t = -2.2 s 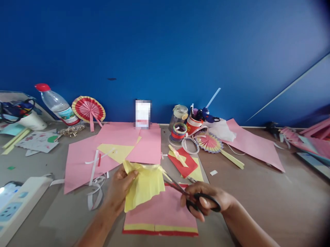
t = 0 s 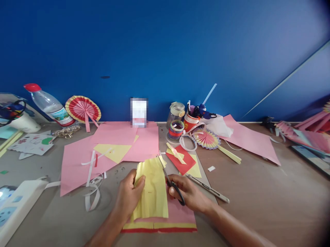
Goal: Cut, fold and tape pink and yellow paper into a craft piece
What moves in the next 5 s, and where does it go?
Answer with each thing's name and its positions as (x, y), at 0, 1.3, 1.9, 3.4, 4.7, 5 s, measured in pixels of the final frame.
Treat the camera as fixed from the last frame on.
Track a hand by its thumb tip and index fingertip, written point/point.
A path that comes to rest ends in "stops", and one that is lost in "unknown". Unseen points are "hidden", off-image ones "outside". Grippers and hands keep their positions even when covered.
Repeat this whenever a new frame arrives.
creased yellow paper sheet: (152, 189) (144, 178) (152, 209) (158, 187) (143, 163) (128, 163)
black-handled scissors: (170, 183) (187, 165) (172, 171) (184, 161) (170, 165) (163, 176)
left hand: (147, 177)/(143, 181) (139, 166)/(139, 167) (154, 186)/(155, 177) (146, 179)/(144, 183) (140, 178)/(154, 164) (141, 166)/(137, 162)
right hand: (167, 190)/(170, 193) (183, 171)/(179, 164) (167, 180)/(164, 168) (178, 177)/(172, 161) (158, 170)/(162, 160) (157, 181)/(156, 167)

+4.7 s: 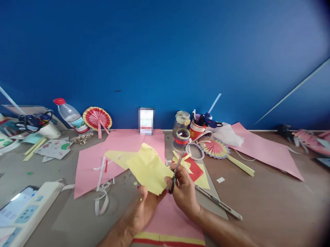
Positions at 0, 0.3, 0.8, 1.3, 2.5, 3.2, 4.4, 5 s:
creased yellow paper sheet: (150, 169) (135, 170) (125, 167) (130, 167) (129, 167) (134, 170) (133, 168) (139, 171)
black-handled scissors: (175, 173) (169, 184) (161, 189) (161, 187) (163, 193) (175, 188) (184, 185) (164, 186)
left hand: (147, 185)/(160, 171) (148, 173)/(144, 169) (138, 169)/(133, 166) (142, 170)/(139, 170) (141, 171)/(136, 165) (139, 168)/(137, 166) (136, 167)/(135, 166) (140, 171)/(143, 170)
right hand: (164, 177)/(168, 168) (162, 189)/(162, 174) (161, 201)/(159, 189) (161, 197)/(160, 188) (161, 204)/(162, 198) (174, 199)/(169, 191) (185, 196)/(177, 190) (158, 195)/(160, 191)

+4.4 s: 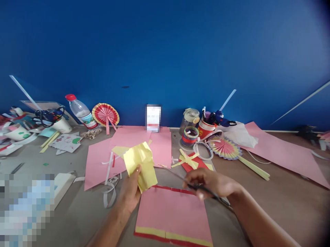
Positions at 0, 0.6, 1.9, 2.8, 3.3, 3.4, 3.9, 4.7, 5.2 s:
creased yellow paper sheet: (141, 165) (147, 168) (150, 175) (140, 167) (138, 168) (133, 165) (146, 171) (148, 170) (153, 174)
black-handled scissors: (193, 185) (171, 184) (183, 181) (185, 170) (187, 182) (195, 172) (185, 175) (183, 175) (182, 177)
left hand: (144, 164)/(142, 163) (147, 168)/(150, 167) (150, 170)/(151, 172) (146, 165)/(148, 163) (142, 166)/(147, 164) (140, 164)/(144, 158) (148, 167)/(152, 170) (148, 166)/(156, 169) (154, 171)/(162, 177)
right hand: (194, 196)/(185, 189) (165, 193)/(167, 189) (184, 191)/(178, 188) (190, 166)/(177, 177) (199, 177)/(181, 197) (205, 167)/(186, 182) (181, 182)/(177, 178) (179, 182)/(175, 179) (177, 186)/(175, 178)

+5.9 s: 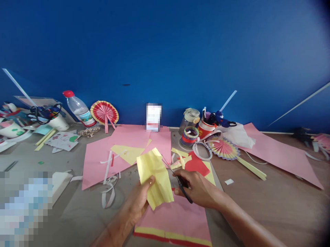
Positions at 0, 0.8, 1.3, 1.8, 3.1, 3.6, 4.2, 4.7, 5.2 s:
creased yellow paper sheet: (155, 178) (157, 178) (158, 181) (160, 183) (161, 182) stops
black-handled scissors: (178, 180) (178, 179) (178, 177) (176, 177) (176, 177) (176, 176) (180, 167) (189, 161) (201, 163)
left hand: (158, 175)/(161, 174) (156, 177)/(161, 176) (159, 178)/(162, 177) (159, 179)/(162, 176) (161, 179)/(163, 177) (163, 180)/(163, 178) (163, 180)/(162, 177) (163, 183)/(164, 182) (166, 184)/(165, 182)
right hand: (175, 190)/(174, 182) (177, 187)/(175, 181) (177, 185)/(173, 178) (178, 181)/(171, 179) (172, 182)/(166, 179) (171, 181)/(169, 178) (174, 172)/(175, 172) (187, 167)/(186, 152) (210, 170)/(191, 152)

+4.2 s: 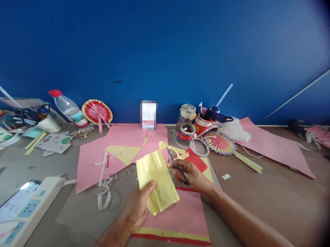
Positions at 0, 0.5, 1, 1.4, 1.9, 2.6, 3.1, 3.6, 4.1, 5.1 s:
creased yellow paper sheet: (157, 183) (158, 183) (160, 182) (160, 184) (162, 186) (164, 189) (171, 194) (170, 207) (171, 217) (170, 213)
black-handled scissors: (176, 166) (186, 158) (198, 160) (198, 160) (196, 165) stops
pink sheet with red and yellow borders: (173, 218) (173, 218) (173, 218) (173, 218) (173, 218) (173, 218) (173, 218) (173, 218) (173, 218) (172, 235)
left hand: (159, 179)/(159, 176) (159, 182)/(161, 181) (162, 184)/(162, 181) (163, 185)/(162, 181) (165, 186)/(164, 183) (167, 190)/(166, 186) (164, 194)/(163, 192) (159, 185)/(153, 195) (132, 192)/(131, 198) (151, 240)/(151, 203)
right hand: (170, 171)/(171, 170) (184, 165)/(183, 150) (207, 167)/(188, 149) (210, 167)/(190, 156) (204, 164)/(191, 154) (185, 148)/(185, 148) (181, 172)/(179, 174) (190, 201)/(186, 190) (185, 196)/(183, 199) (181, 193)/(176, 193)

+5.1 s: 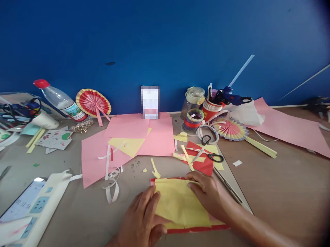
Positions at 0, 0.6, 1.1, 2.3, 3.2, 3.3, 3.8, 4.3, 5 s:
creased yellow paper sheet: (180, 203) (179, 206) (178, 207) (176, 205) (178, 204) (178, 205) (178, 204) (178, 210) (176, 204)
thin yellow paper strip: (155, 169) (155, 169) (155, 169) (155, 169) (155, 169) (155, 169) (155, 169) (154, 168) (182, 153)
left hand: (164, 230)/(161, 194) (167, 230)/(161, 205) (163, 223)/(158, 206) (165, 225)/(158, 207) (165, 224)/(162, 196) (165, 224)/(162, 196) (164, 225)/(162, 197) (165, 222)/(162, 199) (164, 221)/(163, 196)
right hand: (191, 183)/(186, 183) (188, 186)/(180, 187) (186, 185)/(180, 186) unknown

